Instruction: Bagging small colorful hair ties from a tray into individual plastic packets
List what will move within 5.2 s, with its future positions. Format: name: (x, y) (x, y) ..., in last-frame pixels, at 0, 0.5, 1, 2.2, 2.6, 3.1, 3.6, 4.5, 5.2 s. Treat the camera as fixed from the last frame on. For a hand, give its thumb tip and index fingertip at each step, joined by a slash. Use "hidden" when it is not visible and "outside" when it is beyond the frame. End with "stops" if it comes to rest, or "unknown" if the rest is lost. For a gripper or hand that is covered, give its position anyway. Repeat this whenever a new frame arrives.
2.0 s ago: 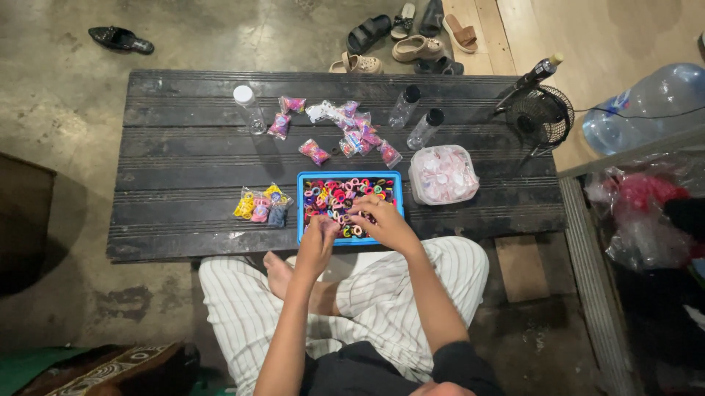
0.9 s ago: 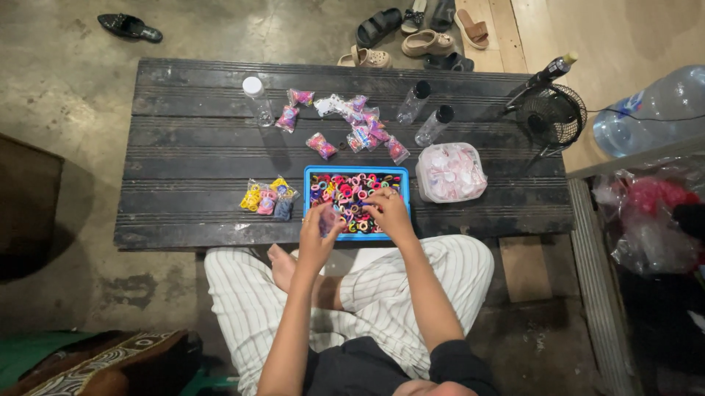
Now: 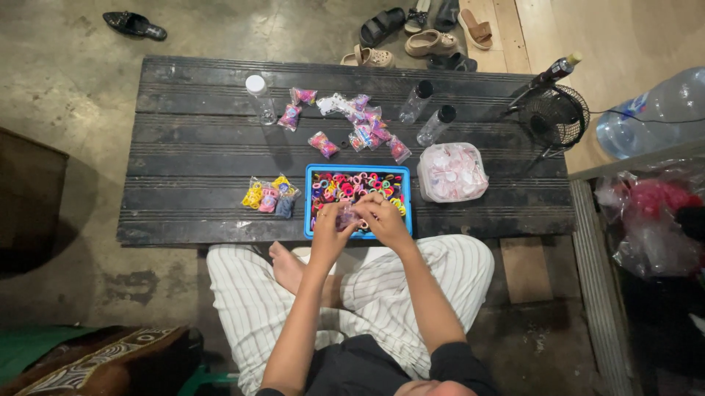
small clear plastic packet of purple hair ties: (346, 218) (333, 213) (329, 215) (326, 213) (319, 213) (318, 213) (335, 218) (328, 216) (309, 217)
left hand: (360, 224)/(348, 204) (336, 212)/(338, 202) (334, 214)/(337, 207) (343, 214)/(332, 197) (332, 211)/(321, 197) (331, 213)/(319, 198) (352, 223)/(340, 204) (344, 221)/(333, 202) (321, 212)/(320, 212)
right hand: (357, 208)/(353, 211) (362, 210)/(360, 202) (361, 203)/(361, 195) (361, 196)/(360, 191) (350, 212)/(350, 201) stops

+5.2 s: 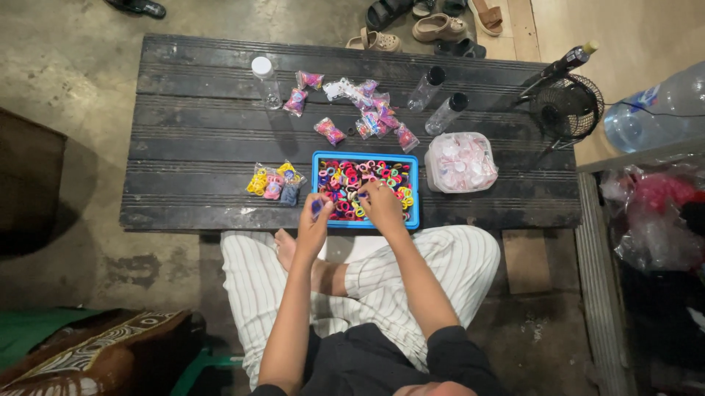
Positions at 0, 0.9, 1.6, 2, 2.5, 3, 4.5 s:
small clear plastic packet of purple hair ties: (317, 206) (341, 218) (328, 217) (314, 216) (315, 214) (340, 215) (352, 218)
purple hair tie: hidden hidden hidden hidden (352, 175) (367, 184) hidden
left hand: (330, 201)/(329, 201) (354, 215)/(347, 214) (333, 213)/(328, 216) (320, 206)/(316, 219) (327, 207)/(318, 216) (358, 210)/(347, 210) (356, 221)/(351, 214)
right hand: (362, 200)/(361, 192) (342, 217)/(343, 215) (343, 224)/(331, 211) (319, 183)/(325, 163) (346, 181)/(350, 168) (362, 190)/(368, 175) (349, 219)/(354, 216)

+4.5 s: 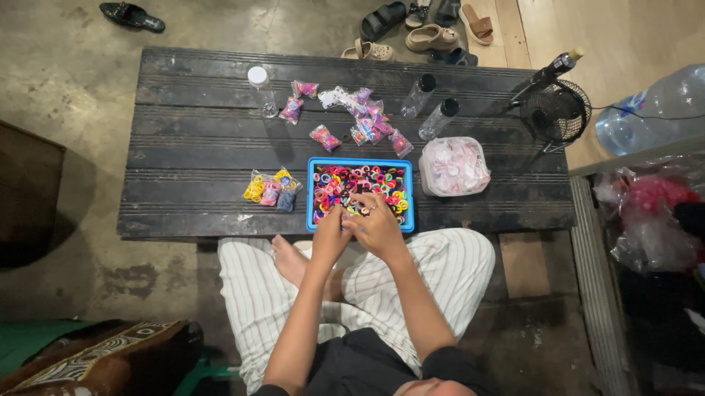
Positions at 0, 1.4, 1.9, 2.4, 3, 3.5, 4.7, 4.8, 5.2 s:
small clear plastic packet of purple hair ties: (347, 222) (360, 230) hidden hidden (344, 230) (290, 220) (299, 221) stops
left hand: (352, 226)/(346, 219) (354, 232)/(357, 225) (362, 236)/(367, 229) (359, 236)/(362, 228) (362, 234)/(360, 227) (303, 214)/(300, 208) (318, 218)/(311, 210) stops
right hand: (344, 223)/(348, 220) (343, 232)/(346, 228) (349, 236)/(353, 240) (346, 239)/(349, 234) (362, 219)/(367, 227) (351, 216)/(353, 214) (343, 203)/(349, 197) (345, 203)/(352, 196) (336, 207)/(327, 200)

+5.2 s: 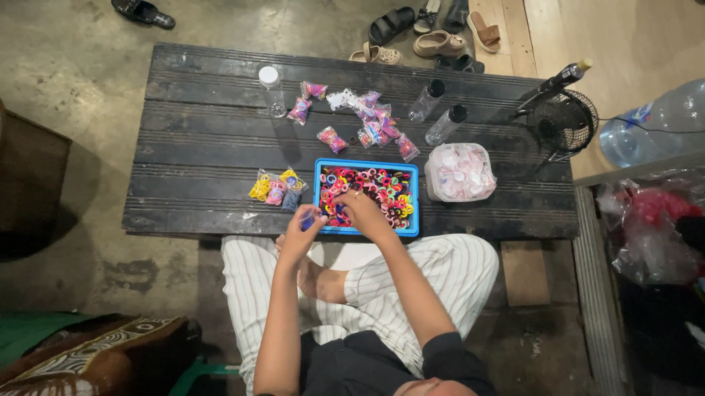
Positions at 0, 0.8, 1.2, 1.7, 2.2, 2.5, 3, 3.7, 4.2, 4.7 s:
small clear plastic packet of purple hair ties: (308, 221) (337, 216) (347, 217) (349, 222) (350, 227) (354, 231) (359, 239) (356, 226) (359, 227) (353, 228)
purple hair tie: (339, 208) (362, 197) (353, 212) hidden hidden hidden hidden hidden hidden hidden
left hand: (328, 217)/(321, 211) (357, 214)/(349, 214) (358, 217)/(356, 210) (362, 222)/(356, 219) (360, 230)/(355, 222) (362, 237)/(357, 225) (373, 248)/(371, 229) (370, 234)/(369, 222) (372, 235)/(372, 220) (365, 226)/(369, 221)
right hand: (343, 208)/(334, 201) (363, 200)/(361, 189) (354, 214)/(352, 209) (365, 217)/(350, 219) (368, 228)/(351, 222) (366, 232)/(351, 232) (369, 246)/(356, 238) (369, 231)/(372, 221) (370, 228)/(368, 222) (366, 236)/(359, 226)

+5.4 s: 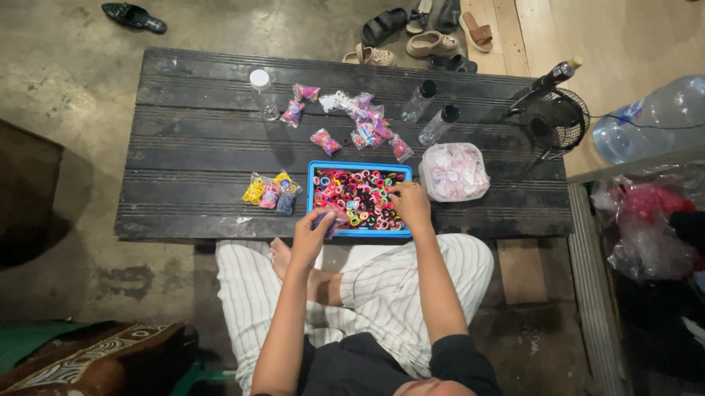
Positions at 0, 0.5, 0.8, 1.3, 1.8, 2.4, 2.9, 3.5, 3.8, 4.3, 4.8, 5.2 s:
small clear plastic packet of purple hair ties: (329, 222) (340, 221) (344, 224) (350, 226) (352, 225) (353, 228) (352, 227) (353, 227) (355, 234) (344, 237) (318, 228) (294, 225)
left hand: (335, 212)/(337, 213) (330, 209)/(344, 207) (332, 212)/(343, 208) (340, 216)/(346, 215) (340, 218)/(346, 217) (341, 215)/(346, 215) (346, 216)/(350, 213) (355, 218)/(355, 217) (357, 223)/(357, 219) (346, 228)/(345, 224) (319, 216)/(318, 214) (292, 213)/(290, 211)
right hand: (390, 197)/(389, 192) (369, 205)/(367, 198) (367, 211)/(366, 205) (368, 215)/(367, 209) (367, 215)/(365, 212) (359, 229)/(361, 219) (361, 221)/(362, 216) (362, 227)/(366, 229) (358, 236)/(365, 233) (348, 242)/(352, 236) (362, 220)/(359, 214) (346, 219)/(347, 217)

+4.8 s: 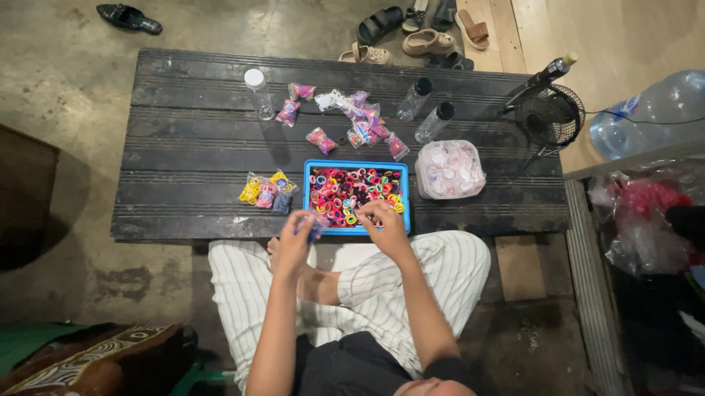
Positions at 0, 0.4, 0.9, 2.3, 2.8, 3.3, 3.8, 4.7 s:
small clear plastic packet of purple hair ties: (314, 227) (291, 225) (296, 228) (304, 222) (316, 221) (332, 218) (336, 219) (339, 218)
purple hair tie: hidden hidden hidden (330, 216) (345, 201) (359, 200) (366, 200) (349, 212)
left hand: (315, 215)/(314, 213) (289, 212)/(286, 210) (293, 212)/(291, 211) (302, 212)/(298, 209) (308, 207)/(312, 206) (319, 207)/(320, 211) (331, 210)/(329, 216) (356, 227)/(344, 206)
right hand: (358, 218)/(355, 213) (343, 218)/(343, 216) (347, 209)/(348, 201) (332, 223)/(331, 212) (348, 205)/(345, 198) (363, 202)/(358, 194) (369, 204)/(365, 195) (353, 214)/(351, 210)

